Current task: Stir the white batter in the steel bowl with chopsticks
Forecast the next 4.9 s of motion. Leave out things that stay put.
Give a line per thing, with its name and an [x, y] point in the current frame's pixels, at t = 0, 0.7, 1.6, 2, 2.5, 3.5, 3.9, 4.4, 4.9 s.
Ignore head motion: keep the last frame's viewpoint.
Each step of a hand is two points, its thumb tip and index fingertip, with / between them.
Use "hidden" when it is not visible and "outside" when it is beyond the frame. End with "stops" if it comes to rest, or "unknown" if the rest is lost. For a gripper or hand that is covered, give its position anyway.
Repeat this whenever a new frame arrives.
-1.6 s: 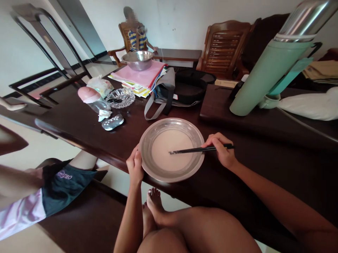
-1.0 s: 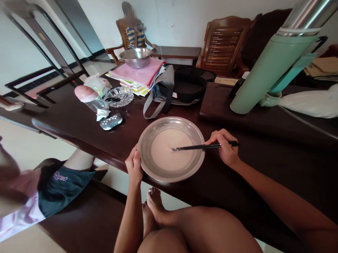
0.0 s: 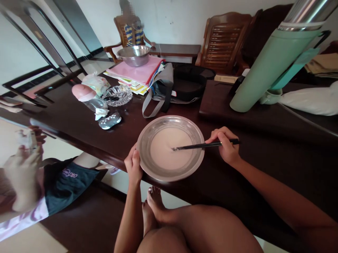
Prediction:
right hand: [217, 132]/[210, 141] [216, 133]/[209, 140] [211, 135]/[206, 141] [216, 133]/[209, 140] [210, 136]/[204, 143] [209, 136]/[204, 143] [208, 136]/[202, 142] [216, 132]/[210, 140] [208, 137]/[202, 143]

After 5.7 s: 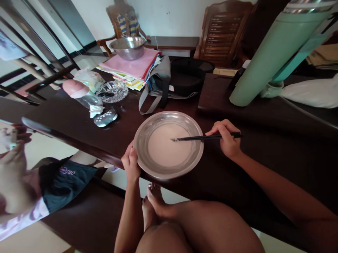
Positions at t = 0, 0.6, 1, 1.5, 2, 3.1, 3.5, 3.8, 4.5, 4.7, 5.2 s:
pair of black chopsticks: [206, 137] [203, 137] [205, 140] [199, 141] [205, 141] [199, 143] [198, 140] [198, 143] [198, 140] [202, 143] [200, 138]
right hand: [217, 126]/[210, 136] [212, 130]/[204, 136] [216, 128]/[209, 136] [207, 133]/[201, 138] [214, 128]/[207, 136] [209, 132]/[204, 138] [206, 133]/[201, 138] [207, 133]/[202, 137] [207, 133]/[201, 138] [212, 129]/[206, 137] [209, 131]/[203, 137]

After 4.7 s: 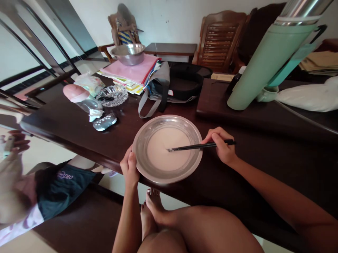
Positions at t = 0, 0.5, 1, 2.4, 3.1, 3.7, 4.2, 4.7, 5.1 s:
right hand: [211, 133]/[205, 140] [208, 135]/[202, 141] [208, 135]/[202, 143] [205, 138]/[199, 144] [212, 135]/[205, 142] [209, 135]/[203, 141] [215, 133]/[210, 140] [211, 135]/[207, 137] [215, 131]/[211, 133]

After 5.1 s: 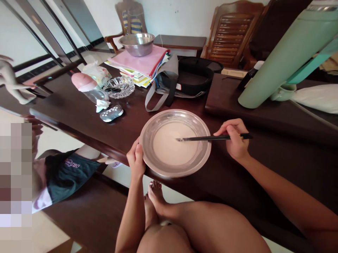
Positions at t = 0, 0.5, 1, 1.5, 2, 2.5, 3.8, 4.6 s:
pair of black chopsticks: [215, 138] [206, 143] [216, 137] [210, 143] [212, 136] [209, 143] [212, 142] [207, 139]
right hand: [226, 128]/[222, 130] [218, 129]/[217, 129] [226, 126]/[222, 130] [222, 129]/[217, 132] [222, 129]/[217, 133] [221, 130]/[216, 134] [223, 129]/[218, 133] [215, 133]/[211, 132]

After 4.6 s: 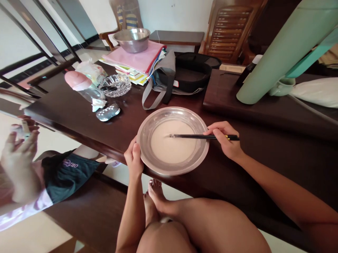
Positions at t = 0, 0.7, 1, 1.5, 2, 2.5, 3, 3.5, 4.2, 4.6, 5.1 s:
pair of black chopsticks: [205, 137] [207, 135] [205, 137] [212, 139] [207, 135] [210, 141] [208, 136] [206, 142] [204, 140] [207, 136] [207, 141]
right hand: [214, 130]/[209, 129] [216, 129]/[212, 129] [215, 129]/[211, 128] [222, 126]/[217, 128] [218, 128]/[214, 127] [221, 127]/[216, 129] [219, 128]/[215, 129] [217, 129]/[212, 130] [215, 130]/[210, 131] [218, 128]/[213, 130] [218, 129]/[213, 130]

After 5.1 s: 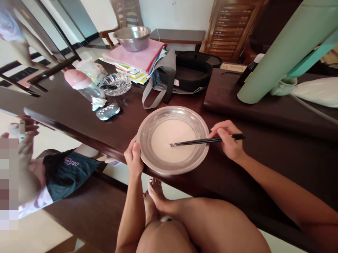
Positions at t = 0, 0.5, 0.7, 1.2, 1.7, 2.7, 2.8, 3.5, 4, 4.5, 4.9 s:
pair of black chopsticks: [207, 141] [210, 136] [203, 140] [212, 141] [205, 135] [206, 135] [213, 138] [211, 140] [206, 135] [208, 141] [203, 140]

